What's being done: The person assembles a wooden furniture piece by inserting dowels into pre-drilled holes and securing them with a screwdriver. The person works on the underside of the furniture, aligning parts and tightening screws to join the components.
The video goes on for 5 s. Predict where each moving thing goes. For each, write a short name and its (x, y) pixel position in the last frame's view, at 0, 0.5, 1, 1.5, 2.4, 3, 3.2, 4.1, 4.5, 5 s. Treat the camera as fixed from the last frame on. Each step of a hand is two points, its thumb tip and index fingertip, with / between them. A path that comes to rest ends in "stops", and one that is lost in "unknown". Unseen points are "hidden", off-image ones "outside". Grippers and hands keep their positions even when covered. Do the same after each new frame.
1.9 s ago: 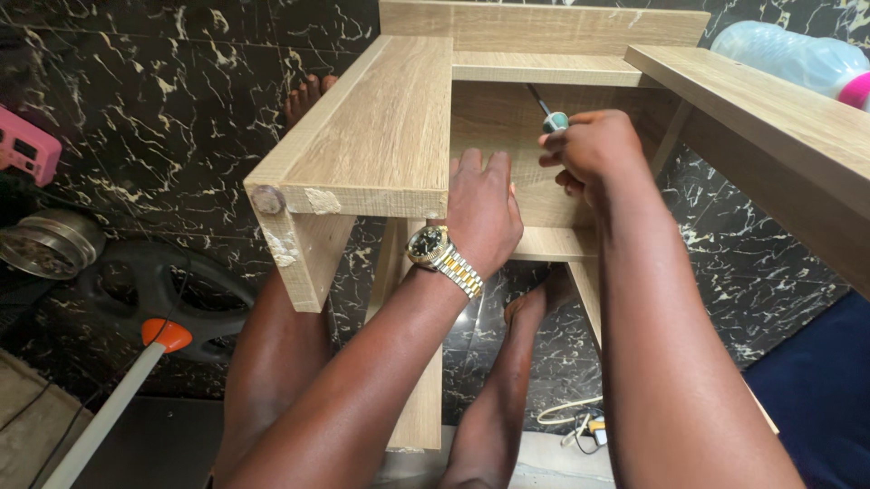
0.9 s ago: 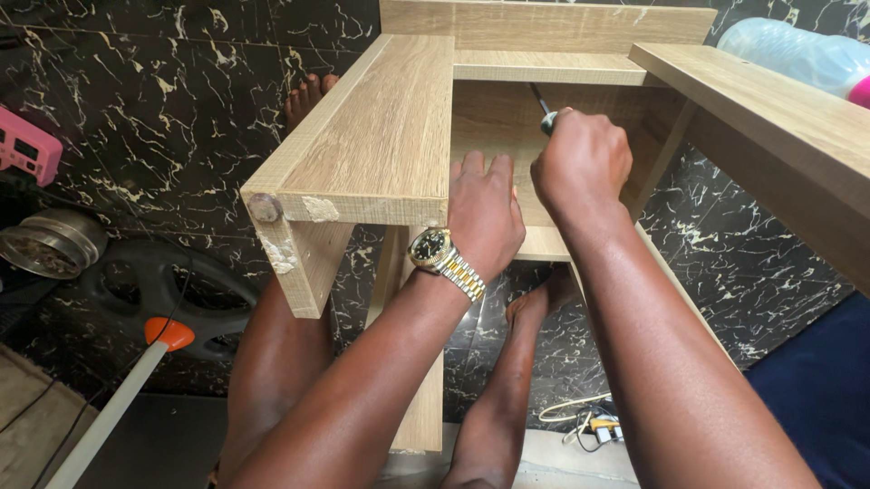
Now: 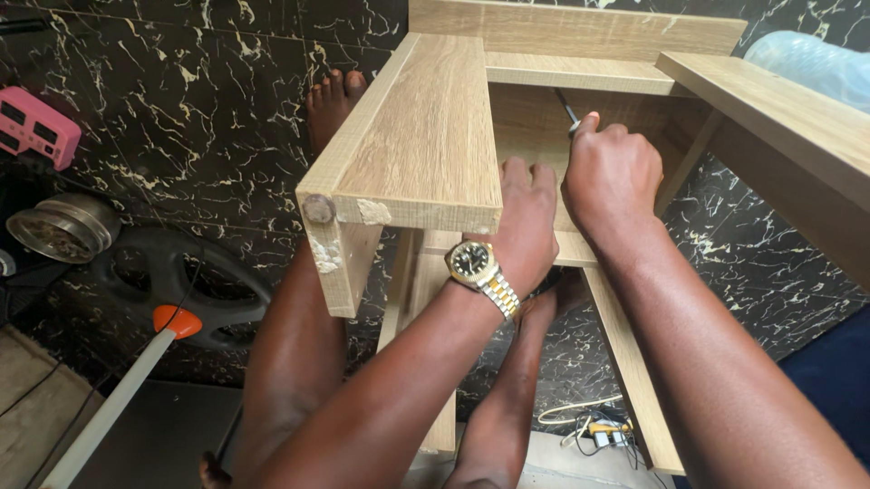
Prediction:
left hand: (532, 222)/(536, 187) (550, 217)/(553, 184) (543, 179)/(548, 180) (514, 151)/(530, 153) (508, 150)/(521, 150) (510, 151)/(522, 151) (509, 151)/(522, 151) (510, 149)/(523, 149) (510, 149)/(524, 148) (529, 154)/(529, 145)
right hand: (586, 137)/(597, 128) (581, 149)/(583, 133) (587, 169)/(591, 116) (583, 132)/(586, 133) (589, 160)/(600, 118) (583, 129)/(591, 156) (583, 129)/(588, 157) (584, 124)/(585, 151) (586, 126)/(589, 147) (590, 147)/(600, 131)

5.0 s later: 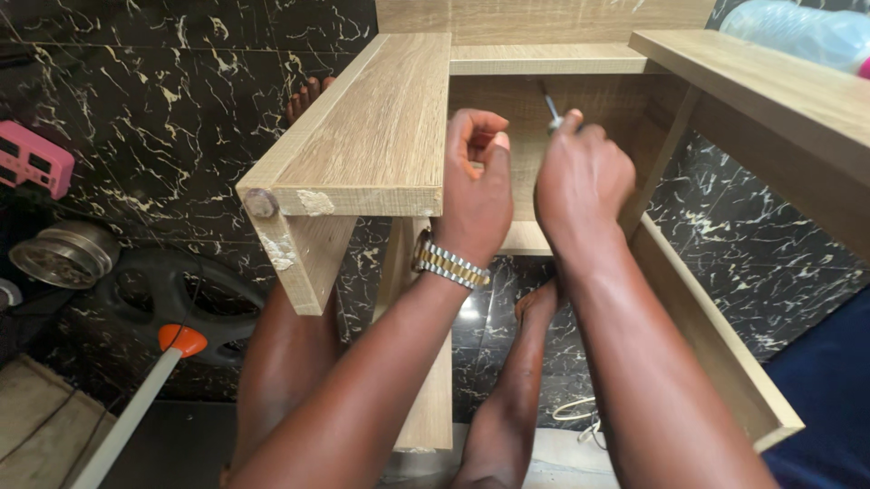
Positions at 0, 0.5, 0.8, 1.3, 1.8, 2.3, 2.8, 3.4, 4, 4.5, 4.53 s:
green-handled screwdriver: (557, 122) (507, 244) (545, 280) (553, 313) (528, 298) (509, 221) (567, 121) (552, 125) (537, 137) stops
small round blue cap: hidden (572, 116) (572, 116) (572, 116) (572, 116) (572, 116) (572, 116) (522, 99) (498, 95) stops
left hand: (506, 144)/(504, 134) (514, 154)/(506, 160) (586, 217)/(582, 226) (465, 243)/(489, 181) (445, 169)/(473, 128) (428, 173)/(439, 138) (444, 165)/(454, 127) (444, 160)/(458, 124) (440, 167)/(456, 128) stops
right hand: (569, 131)/(578, 114) (495, 283)/(500, 252) (508, 314)/(506, 285) (533, 322)/(530, 312) (516, 307)/(525, 289) (497, 216)/(493, 215) (555, 123)/(566, 121) (538, 118)/(548, 105) (521, 133)/(543, 136) (521, 137)/(553, 137) (521, 140)/(552, 138)

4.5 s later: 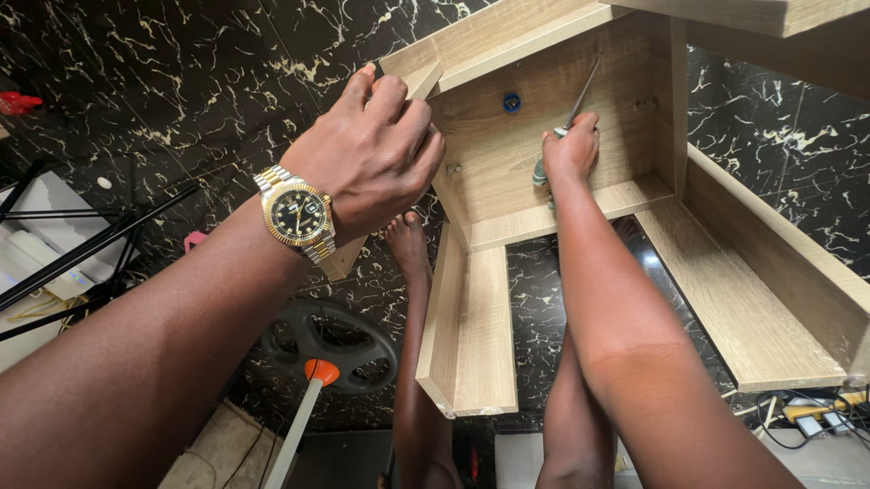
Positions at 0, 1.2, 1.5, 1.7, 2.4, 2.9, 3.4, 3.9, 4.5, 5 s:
green-handled screwdriver: (561, 130) (488, 226) (475, 214) (473, 215) (469, 210) (464, 208) (461, 209) (463, 214) (471, 206) (462, 203)
left hand: (411, 171)/(415, 138) (425, 168)/(415, 143) stops
right hand: (547, 135)/(577, 123) (487, 241)/(497, 216) (475, 227)/(484, 210) (472, 227)/(483, 208) (468, 224)/(481, 206) (466, 217)/(471, 219) (460, 234)/(467, 218) (466, 215)/(462, 214) (469, 204)/(468, 207) (462, 216)/(464, 219)

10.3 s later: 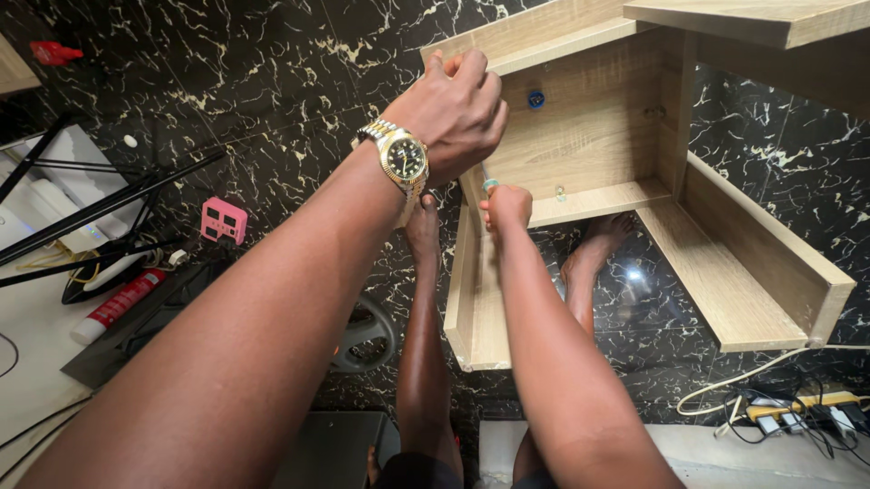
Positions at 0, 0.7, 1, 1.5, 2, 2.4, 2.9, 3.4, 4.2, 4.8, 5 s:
right hand: (489, 190)/(488, 193) (480, 201)/(483, 196) (481, 198)/(484, 190) (482, 187)/(482, 192) (488, 184)/(486, 195) (488, 186)/(485, 194) (485, 208)/(495, 199) (485, 210)/(491, 192) (487, 202)/(490, 193) (485, 194)/(486, 193) (481, 203)/(487, 194)

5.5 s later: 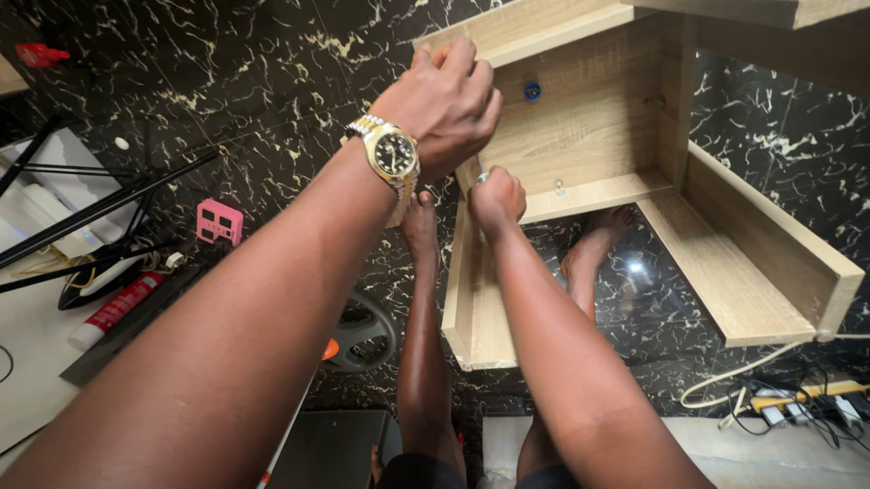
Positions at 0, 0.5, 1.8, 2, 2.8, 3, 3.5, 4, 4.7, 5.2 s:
green-handled screwdriver: (483, 177) (487, 177) (484, 173) (482, 170) (480, 167) (483, 165) (482, 163) (480, 166) (481, 161) (596, 246)
left hand: (478, 118)/(469, 95) (479, 119)/(466, 100) (478, 121)/(467, 99) (478, 115)/(468, 94) (481, 118)/(471, 98) (481, 118)/(471, 98) (480, 119)/(469, 101) (478, 123)/(469, 101) (484, 114)/(475, 91) (464, 105)/(464, 77)
right hand: (488, 178)/(488, 176) (485, 203)/(496, 176) (482, 192)/(484, 181) (478, 200)/(486, 179) (479, 174)/(484, 179) (479, 174)/(485, 178) (479, 177)/(484, 177) (479, 175)/(482, 178) (477, 183)/(476, 181) (611, 291)/(615, 257)

